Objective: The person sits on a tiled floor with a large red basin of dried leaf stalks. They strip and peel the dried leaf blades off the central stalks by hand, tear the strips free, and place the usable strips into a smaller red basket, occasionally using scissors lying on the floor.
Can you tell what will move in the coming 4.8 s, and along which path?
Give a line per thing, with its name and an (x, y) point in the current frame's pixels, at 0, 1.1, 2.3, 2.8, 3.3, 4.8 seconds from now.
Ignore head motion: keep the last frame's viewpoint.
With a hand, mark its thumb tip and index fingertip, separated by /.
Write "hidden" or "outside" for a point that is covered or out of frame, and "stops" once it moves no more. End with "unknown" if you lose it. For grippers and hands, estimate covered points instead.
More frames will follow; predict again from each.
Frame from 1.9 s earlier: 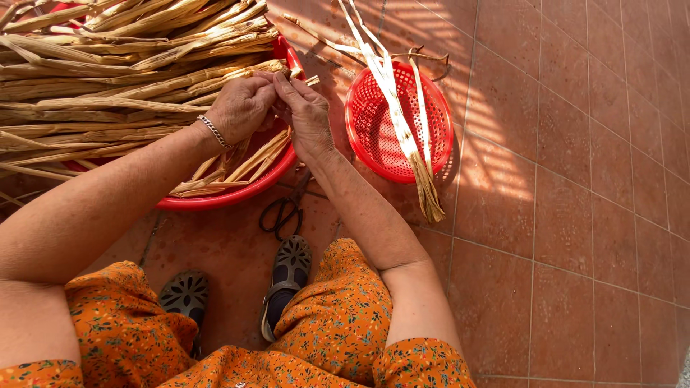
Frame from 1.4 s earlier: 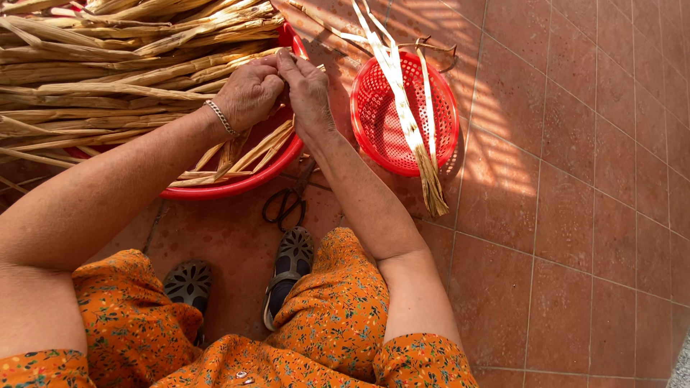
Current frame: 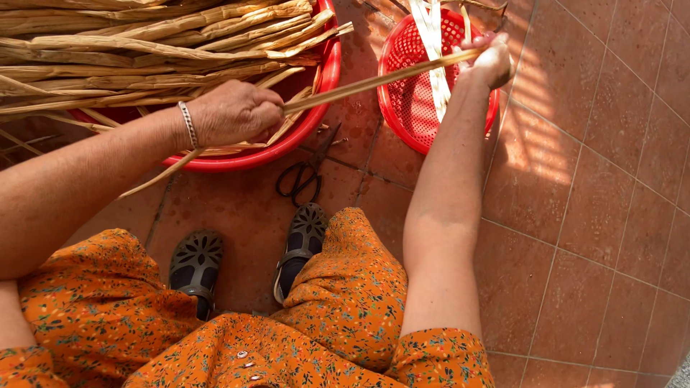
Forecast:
dried leaf stalk: (323, 98) (325, 74) (295, 29) (488, 91) (441, 84) (441, 84)
dried leaf stalk: hidden hidden (201, 60) (203, 80) (247, 57) (245, 44)
left hand: (275, 108)/(271, 128) (189, 126)/(193, 121) (177, 62)/(171, 54) (198, 76)/(189, 69) (222, 71)/(216, 66) (222, 50)/(222, 57)
right hand: (504, 28)/(491, 32) (421, 35)/(419, 34) (586, 19)/(570, 16) (548, 134)/(541, 129) (480, 180)/(489, 180) (298, 64)/(291, 52)

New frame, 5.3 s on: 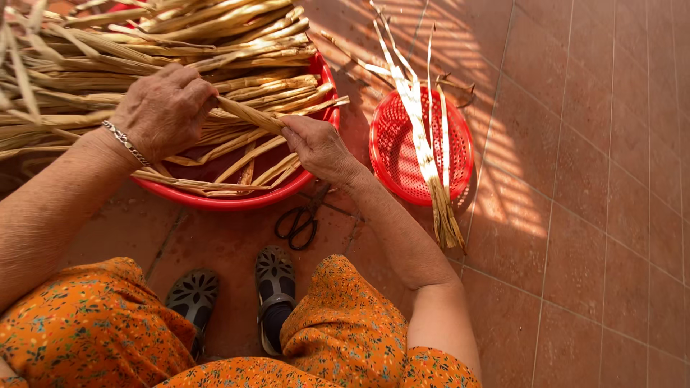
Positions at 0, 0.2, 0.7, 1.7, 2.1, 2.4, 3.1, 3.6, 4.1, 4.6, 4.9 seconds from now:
dried leaf stalk: (239, 110) (241, 113) (247, 101) (283, 111) (281, 106) (269, 94) (210, 166) (257, 120) (270, 130) (261, 153) (263, 161)
left hand: (213, 102)/(210, 98) (217, 108)/(219, 117) (213, 100)/(221, 87) (285, 124)/(292, 93) (285, 107)/(284, 94) (267, 91)/(266, 87) (289, 98)/(292, 96) (325, 29)/(333, 48) (328, 68)/(330, 85) (330, 97)/(325, 120) (333, 105)/(327, 125)
right hand: (285, 133)/(279, 123) (283, 117)/(279, 114) (286, 117)/(280, 122) (292, 105)/(297, 111) (291, 101)/(292, 107) (281, 99)/(286, 106) (303, 73)/(308, 79) (342, 7)/(310, 3) (343, 32)/(322, 37) (380, 24)/(362, 32) (393, 32)/(378, 39)

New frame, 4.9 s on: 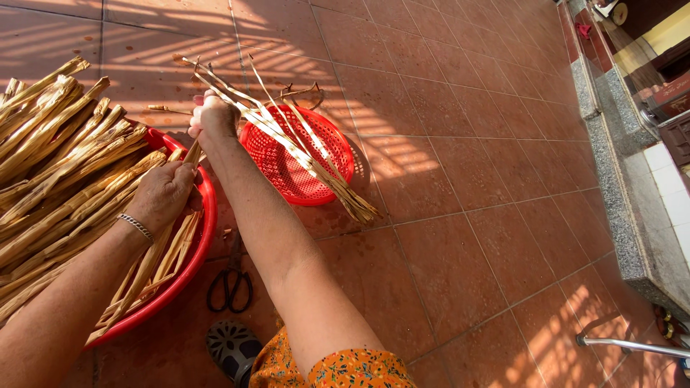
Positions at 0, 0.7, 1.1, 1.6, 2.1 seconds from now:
dried leaf stalk: (154, 253) (236, 193) (240, 216) (250, 257) (255, 275)
left hand: (189, 167)/(197, 186) (222, 212)/(224, 232) (227, 232)/(225, 258) (210, 289)/(199, 319) (167, 336)/(156, 353)
right hand: (206, 80)/(195, 92) (296, 100)/(291, 101) (319, 112)/(310, 108) (388, 137)/(381, 133) (429, 147)/(417, 148)

